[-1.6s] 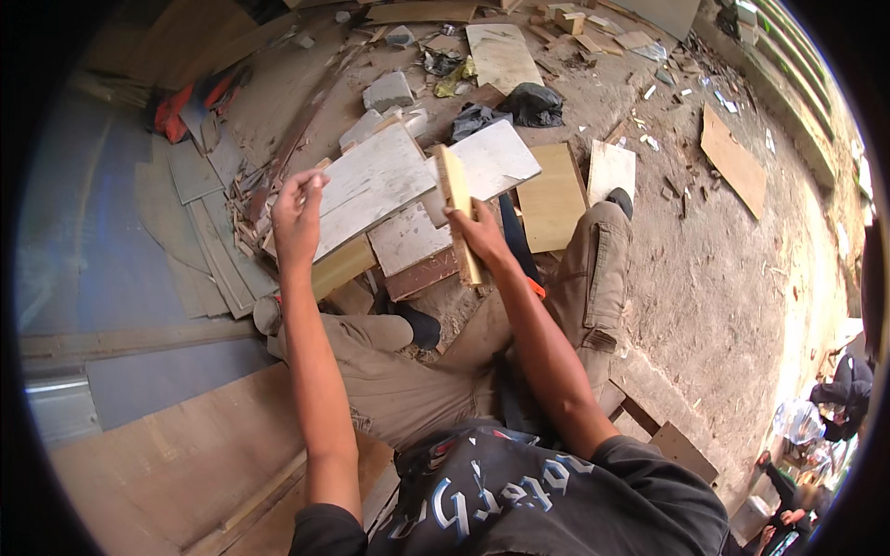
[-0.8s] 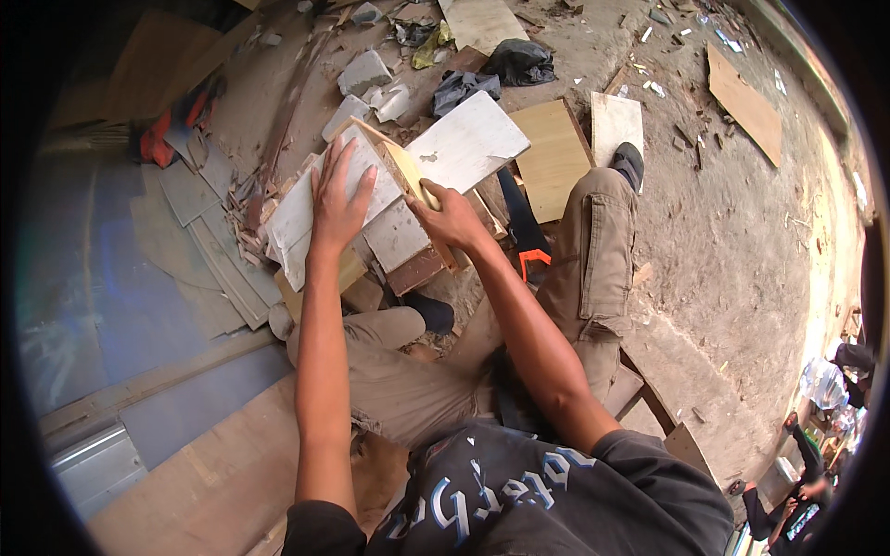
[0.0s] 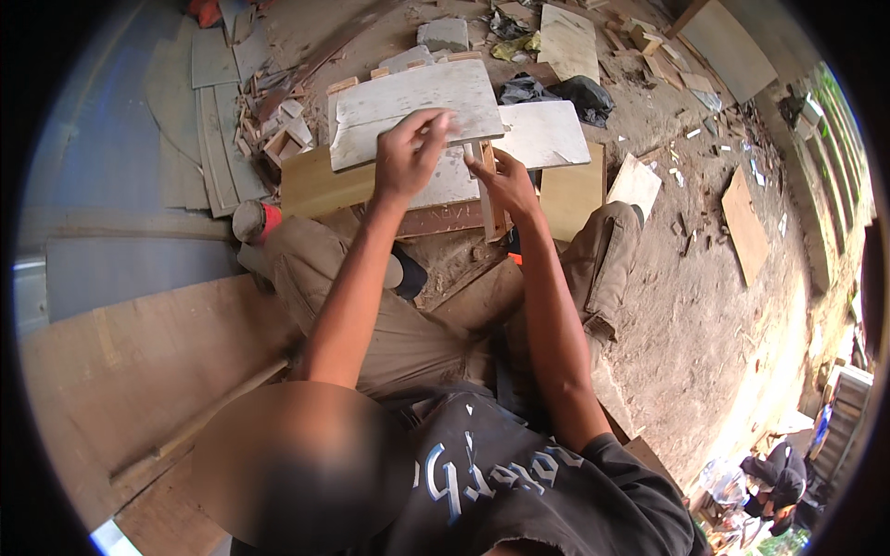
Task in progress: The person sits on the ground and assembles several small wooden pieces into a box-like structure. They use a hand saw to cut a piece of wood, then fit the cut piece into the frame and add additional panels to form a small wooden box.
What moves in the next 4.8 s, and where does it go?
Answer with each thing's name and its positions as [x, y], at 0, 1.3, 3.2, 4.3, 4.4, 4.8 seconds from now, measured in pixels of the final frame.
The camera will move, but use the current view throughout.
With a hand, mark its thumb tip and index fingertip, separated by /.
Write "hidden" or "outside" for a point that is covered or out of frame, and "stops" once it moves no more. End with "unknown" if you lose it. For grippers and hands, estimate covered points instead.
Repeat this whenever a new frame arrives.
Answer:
small narrow white and yellow wood plank: [489, 188] [491, 171] [627, 194] stops
large wood panel with stained white and tan faces: [572, 199] [572, 199] [565, 187] [585, 173] [605, 176] [643, 159]
left hand: [443, 119]/[449, 113] [465, 153]/[479, 159] [434, 163]/[414, 165] [441, 202]/[445, 200] [447, 213]/[453, 213] [462, 206]/[465, 207]
right hand: [474, 160]/[483, 155] [480, 204]/[487, 182] [572, 222]/[598, 233] [591, 200]/[594, 201] [608, 201]/[614, 205] [688, 218]/[699, 224]

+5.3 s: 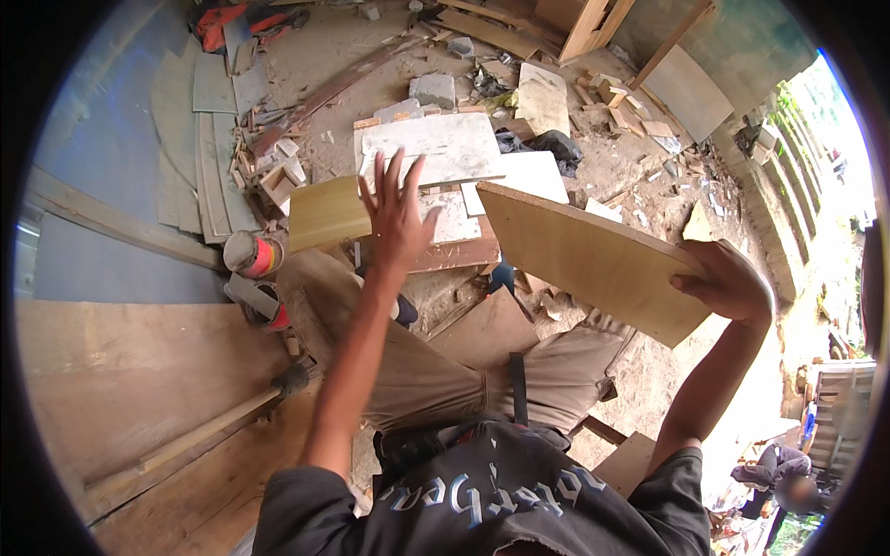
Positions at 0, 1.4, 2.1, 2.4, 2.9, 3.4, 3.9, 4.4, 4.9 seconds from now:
wooden box frame with white panels and slats: [432, 174] [407, 168] [414, 148] stops
large wood panel with stained white and tan faces: [598, 261] [460, 202] [478, 190] [489, 234] [464, 237] [458, 234] [449, 228] stops
left hand: [434, 208]/[420, 157] [418, 126]/[424, 98] [457, 147]/[459, 169] [448, 185]/[443, 182] [440, 183]/[436, 180] [449, 189]/[442, 175] [444, 179]/[426, 166] [439, 186]/[424, 165] [442, 185]/[422, 164]
right hand: [680, 283]/[681, 254] [487, 205]/[493, 209] [477, 234]/[485, 227] [455, 265]/[469, 253] [479, 231]/[476, 246] [453, 202]/[444, 212] [440, 201]/[433, 219] [436, 200]/[430, 218] [439, 197]/[431, 209]

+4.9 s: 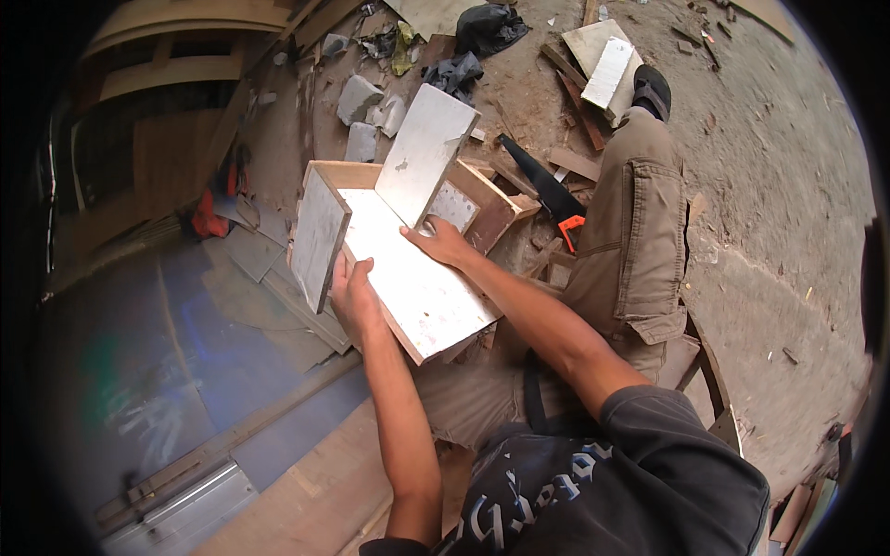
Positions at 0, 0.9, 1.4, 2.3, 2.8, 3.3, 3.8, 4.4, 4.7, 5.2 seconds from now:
wooden box frame with white panels and slats: [373, 178] [373, 178] [373, 178] [371, 183] [371, 190] [376, 196] [383, 187] stops
large wood panel with stained white and tan faces: [410, 275] [414, 278] [415, 278] [415, 278] [409, 288] [411, 295] [416, 288] stops
left hand: [368, 261]/[351, 246] [366, 261]/[347, 249] [367, 261]/[348, 250] [343, 262]/[331, 258] [293, 174]/[301, 184] [301, 175]/[312, 182] [306, 166]/[316, 178] stops
right hand: [404, 230]/[426, 223] [431, 196]/[441, 217] [407, 234]/[438, 222] [408, 235]/[434, 228] [407, 240]/[430, 229] [410, 244]/[434, 233] [413, 239]/[435, 230] stops

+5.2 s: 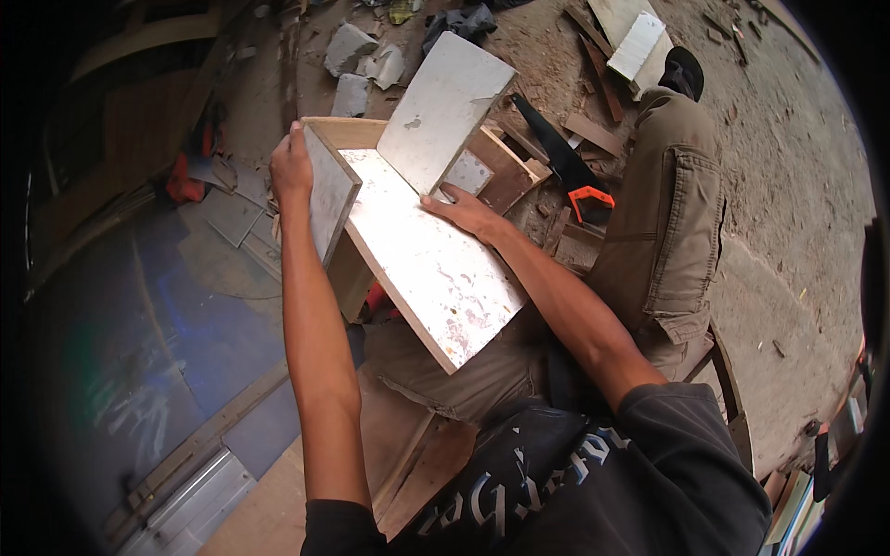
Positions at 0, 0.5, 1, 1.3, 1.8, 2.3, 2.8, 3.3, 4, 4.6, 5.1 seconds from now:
wooden box frame with white panels and slats: [378, 140] [378, 140] [376, 116] [386, 118] [402, 146] [407, 143] [413, 145] [398, 154] [389, 173] [386, 175] [381, 182]
large wood panel with stained white and tan faces: [426, 260] [439, 250] [467, 219] [473, 219] [460, 243] [455, 242] [460, 241] [455, 245] [457, 246] [455, 239] [456, 239]
left hand: [296, 122]/[303, 134] [298, 121]/[305, 135] [283, 122]/[300, 126] [305, 157]/[323, 144] [341, 204]/[358, 193] [335, 208]/[351, 194] [340, 212]/[353, 196] [348, 224]/[360, 210] [383, 270]/[387, 253] [394, 245]/[400, 257] [404, 249]/[421, 261]
right hand: [422, 200]/[440, 193] [448, 170]/[448, 182] [466, 135]/[471, 139] [475, 145]/[485, 136] [455, 197]/[461, 163] [452, 211]/[461, 164] [459, 216]/[473, 161] [455, 218]/[463, 167] [465, 203]/[464, 165] [464, 195]/[462, 161] [465, 194]/[458, 165]

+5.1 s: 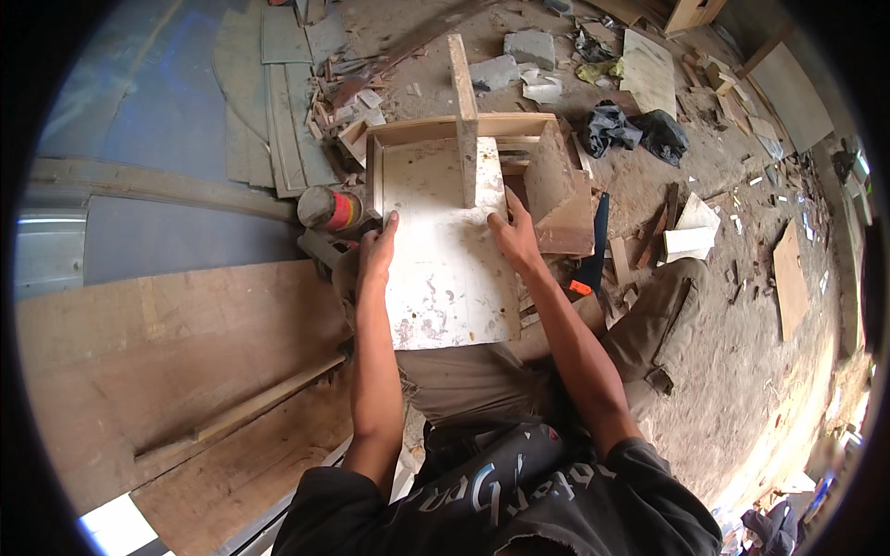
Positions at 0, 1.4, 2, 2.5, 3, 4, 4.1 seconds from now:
wooden box frame with white panels and slats: [467, 135] [420, 144] [435, 113] stops
large wood panel with stained white and tan faces: [445, 246] [419, 259] [424, 245] [476, 202] [553, 222] [536, 207] [533, 206]
left hand: [395, 214]/[394, 239] [363, 226]/[361, 242] [356, 235]/[362, 246] [402, 196]/[411, 201] [496, 222]/[493, 225] [477, 216]/[467, 213] [472, 214]/[462, 211]
right hand: [490, 216]/[501, 191] [584, 261]/[583, 267] [558, 203]/[563, 209] [528, 196]/[529, 206] [593, 218]/[590, 235] [564, 234]/[584, 219] [560, 232]/[581, 215]

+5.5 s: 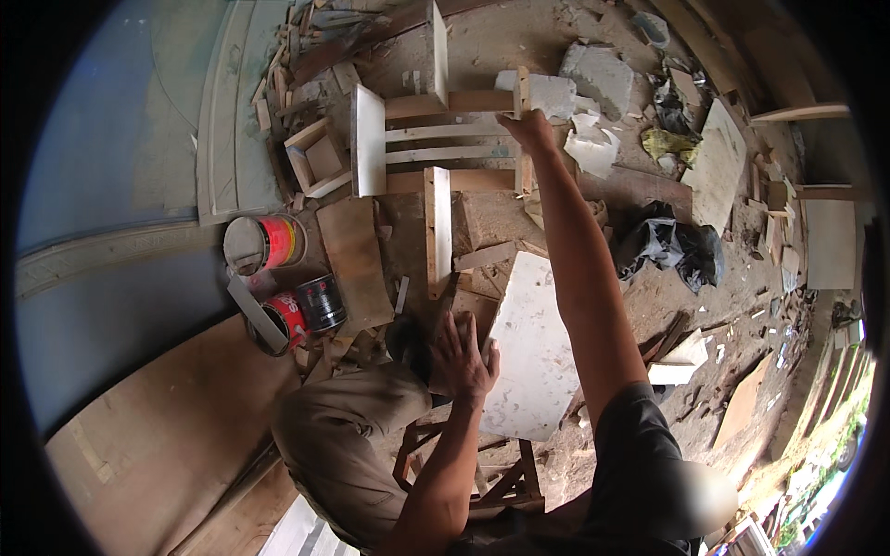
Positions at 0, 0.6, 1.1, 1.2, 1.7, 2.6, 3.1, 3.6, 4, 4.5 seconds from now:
wooden box frame with white panels and slats: [438, 142] [471, 122] [622, 133] [605, 132] [757, 300] [403, 471] [423, 404] [484, 387] [505, 393] [512, 355]
large wood panel with stained white and tan faces: [531, 350] [531, 350] [531, 350] [531, 350] [531, 350] [520, 348] [515, 339] [627, 355] [656, 442] [631, 471]
left hand: [495, 342]/[468, 315] [493, 337]/[468, 310] [393, 231]/[348, 198] [392, 177]/[355, 152] [387, 241]/[345, 276] [319, 540]/outside [379, 421]/[422, 376] [433, 396]/[505, 335] [507, 358]/[559, 315] [585, 280]/[617, 217]
right hand: [499, 113]/[525, 115] [579, 138]/[587, 136] [710, 238]/[721, 229] [696, 261]/[713, 251] [768, 338]/[772, 316] [528, 392]/[563, 361] [505, 395]/[518, 379] [646, 390]/[642, 386] [641, 487]/[636, 478] [603, 513]/[598, 518]

